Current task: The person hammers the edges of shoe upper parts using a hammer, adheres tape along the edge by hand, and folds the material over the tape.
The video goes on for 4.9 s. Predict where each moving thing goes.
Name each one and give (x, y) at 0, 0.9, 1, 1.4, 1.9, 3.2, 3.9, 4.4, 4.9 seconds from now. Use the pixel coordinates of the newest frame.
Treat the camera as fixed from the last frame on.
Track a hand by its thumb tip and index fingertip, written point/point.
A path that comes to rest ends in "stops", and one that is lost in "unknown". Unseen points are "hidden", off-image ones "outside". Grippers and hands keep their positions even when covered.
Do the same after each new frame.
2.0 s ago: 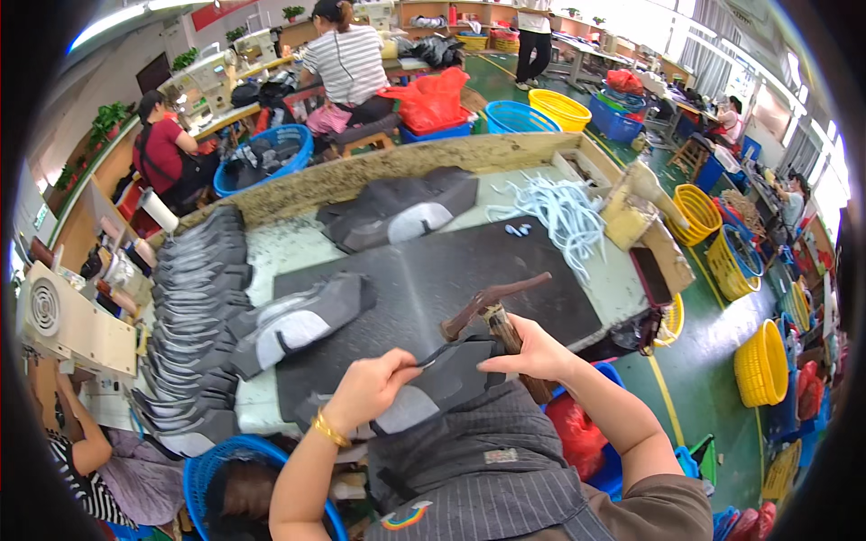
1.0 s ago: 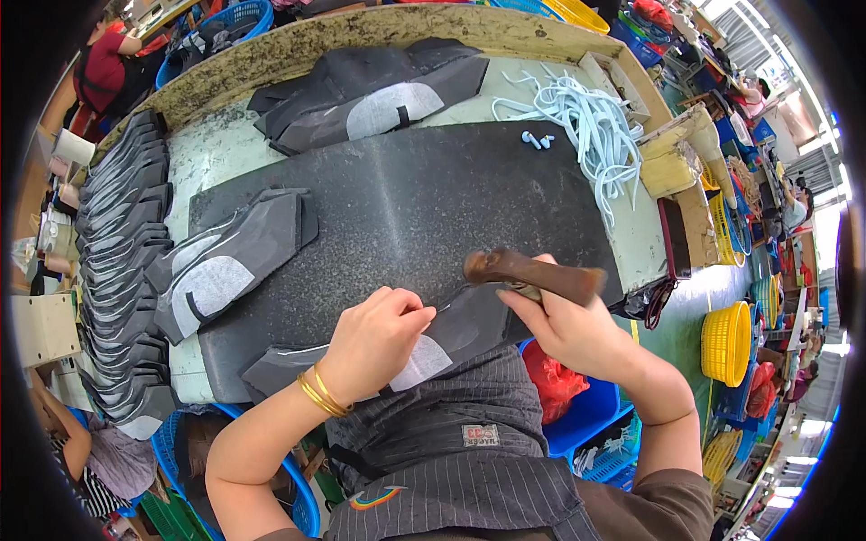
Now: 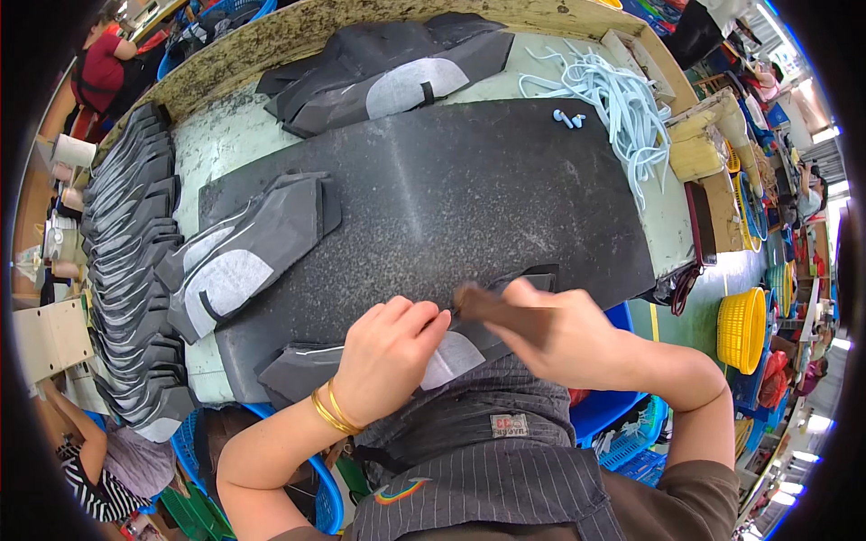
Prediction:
rusty hammer with wooden handle: (506, 314) (554, 265) (521, 291) (542, 278) (524, 288) (427, 346) (384, 347) (373, 348) (376, 343)
gray shoe upper with white patch: (440, 352) (460, 317) (464, 321) (450, 328) (443, 335) (405, 371) (385, 369) (371, 374) (373, 373)
left hand: (430, 336)/(443, 321) (441, 301)/(449, 292) (439, 314)/(453, 297) (425, 316)/(439, 308) (406, 328)/(411, 320) (358, 361)/(362, 343) (330, 367)/(329, 350) (321, 374)/(323, 358) (327, 368)/(318, 353)
right hand: (506, 338)/(485, 301) (531, 286)/(504, 238) (521, 308)/(487, 264) (516, 300)/(484, 254) (500, 309)/(471, 270) (427, 351)/(391, 331) (392, 360)/(334, 329) (386, 362)/(326, 341) (368, 362)/(372, 348)

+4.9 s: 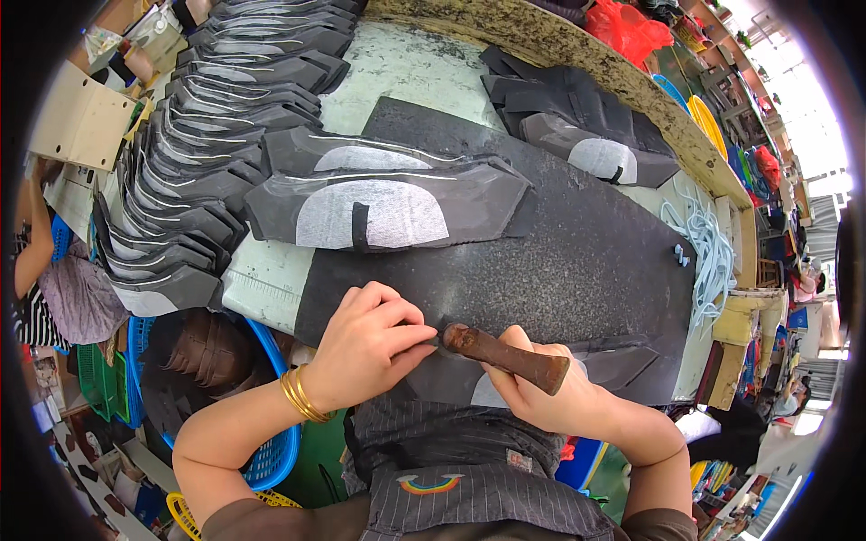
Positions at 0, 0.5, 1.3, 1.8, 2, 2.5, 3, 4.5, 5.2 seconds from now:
rusty hammer with wooden handle: (506, 357) (511, 340) (672, 354) (663, 372) (660, 369) (507, 227) (491, 124) (657, 378) (646, 376)
gray shoe upper with white patch: (484, 381) (490, 383) (579, 354) (588, 147) (596, 151) stops
gray shoe upper with white patch: (380, 210) (380, 210) (380, 210) (380, 210) (353, 205) (370, 279) (113, 409) (507, 383) (507, 377)
gray shoe upper with white patch: (372, 158) (372, 158) (372, 158) (372, 158) (372, 158) (393, 216) (431, 158) (422, 167) (422, 167)
left hand: (421, 353)/(429, 336) (416, 366)/(428, 341) (552, 386)/(576, 360) (586, 226)/(610, 190) (456, 210)/(435, 159) (435, 291)/(439, 278) (91, 411)/(66, 373) (563, 360)/(575, 357) (565, 368)/(570, 360)
right hand: (485, 369)/(502, 360) (498, 372)/(471, 322) (660, 354)/(660, 343) (654, 366)/(654, 367) (652, 365)/(653, 365) (467, 255)/(460, 206) (484, 156)/(513, 136) (636, 382)/(641, 349) (622, 382)/(623, 352)

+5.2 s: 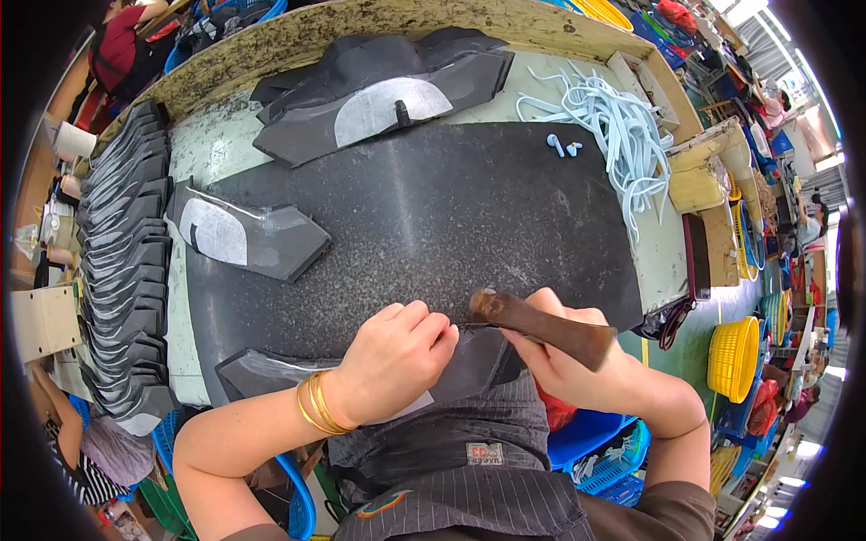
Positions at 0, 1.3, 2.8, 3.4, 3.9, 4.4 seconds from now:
rusty hammer with wooden handle: (541, 326) (479, 365) (493, 331) (503, 289) (493, 299) (466, 314)
gray shoe upper with white patch: (386, 381) (386, 396) (411, 369) (433, 344) (427, 342) (421, 358)
left hand: (441, 351)/(444, 340) (405, 366)/(414, 349) (390, 357)/(409, 341) (400, 350)/(414, 323) (391, 335)/(392, 317) (383, 352)/(394, 340)
right hand: (509, 346)/(488, 312) (472, 378)/(443, 346) (473, 350)/(433, 310) (476, 311)/(455, 277) (475, 312)/(457, 293) (458, 335)/(432, 314)

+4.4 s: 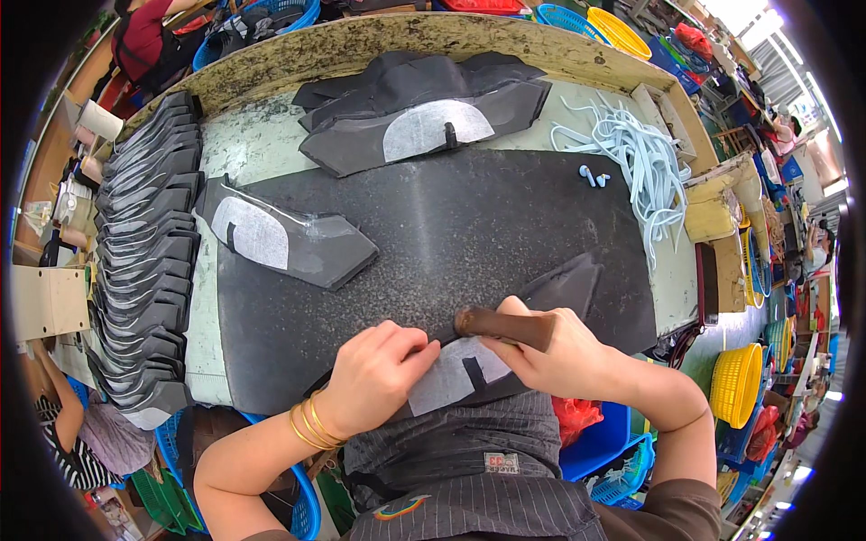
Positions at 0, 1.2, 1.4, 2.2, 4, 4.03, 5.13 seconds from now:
rusty hammer with wooden handle: (505, 327) (449, 365) (459, 343) (406, 368) (544, 288) (574, 291) (589, 310)
gray shoe upper with white patch: (457, 367) (435, 386) (435, 381) (417, 392) (468, 354) (468, 354) (445, 137)
gray shoe upper with white patch: (275, 237) (275, 237) (275, 237) (275, 237) (275, 237) (275, 237) (431, 411)
left hand: (419, 360)/(432, 348) (373, 381)/(388, 364) (360, 380)/(365, 363) (344, 386)/(339, 368) (460, 395)/(464, 365) (448, 386)/(453, 358) (451, 392)/(451, 377)
right hand: (496, 347)/(473, 325) (441, 375)/(403, 352) (440, 363)/(400, 339) (409, 383)/(360, 359) (506, 303)/(504, 282) (542, 305)/(540, 287) (557, 335)/(545, 303)

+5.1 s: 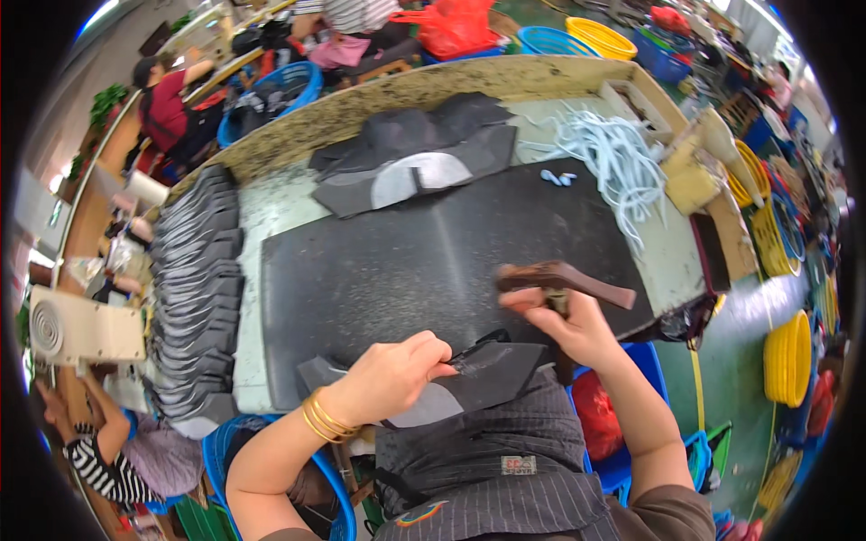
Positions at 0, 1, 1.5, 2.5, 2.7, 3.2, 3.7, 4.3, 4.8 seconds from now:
rusty hammer with wooden handle: (558, 291) (550, 342) (568, 304) (544, 329) (538, 316) (526, 309) (522, 323) (507, 321) (514, 313)
gray shoe upper with white patch: (426, 390) (435, 367) (441, 359) (423, 362) (439, 360) (430, 368) (431, 363) (421, 370) (448, 349)
left hand: (442, 373)/(438, 358) (494, 334)/(497, 320) (477, 338)/(493, 327) (474, 351)/(480, 334) (466, 353)/(474, 333) (447, 360)/(460, 348) (450, 346)/(454, 330) (430, 360)/(434, 350) (448, 333)/(451, 325)
right hand: (529, 317)/(518, 292) (532, 361)/(522, 336) (541, 329)/(525, 301) (526, 338)/(507, 316) (524, 337)/(505, 318) (511, 330)/(491, 313) (513, 336)/(503, 319) (490, 350)/(466, 330) (507, 327)/(486, 307)

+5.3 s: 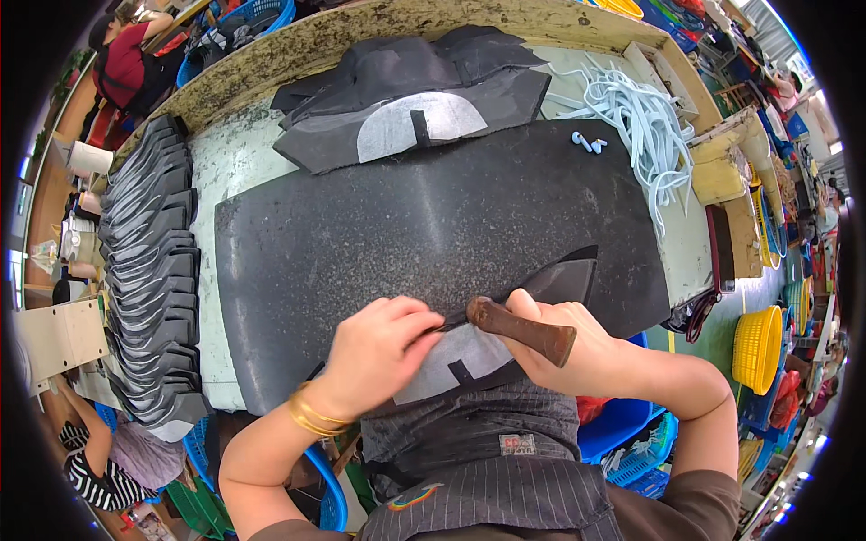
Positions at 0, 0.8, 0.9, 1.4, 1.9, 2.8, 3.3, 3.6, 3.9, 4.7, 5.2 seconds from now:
rusty hammer with wooden handle: (521, 330) (475, 339) (492, 328) (468, 338) (443, 351) (395, 360) (404, 363) (382, 356) (371, 335) (672, 278) (673, 255)
gray shoe upper with white patch: (451, 357) (434, 370) (438, 367) (420, 375) (407, 384) (383, 392) (383, 393) (381, 394) (388, 391) (459, 299) (447, 287)
left hand: (431, 340)/(442, 323) (400, 362)/(410, 349) (401, 368)/(411, 354) (377, 384)/(387, 363) (354, 388)/(359, 369) (332, 389)/(331, 373) (339, 383)/(329, 369) (336, 393)/(330, 377) (338, 405)/(326, 390) (356, 307)/(367, 281) (432, 321)/(449, 304)
right hand: (508, 343)/(482, 318) (461, 354)/(430, 331) (459, 355)/(428, 331) (437, 364)/(405, 340) (412, 374)/(384, 352) (380, 382)/(338, 360) (383, 379)/(381, 363) (375, 378)/(332, 350) (347, 370)/(313, 348) (680, 254)/(677, 263) (624, 151)/(629, 149)

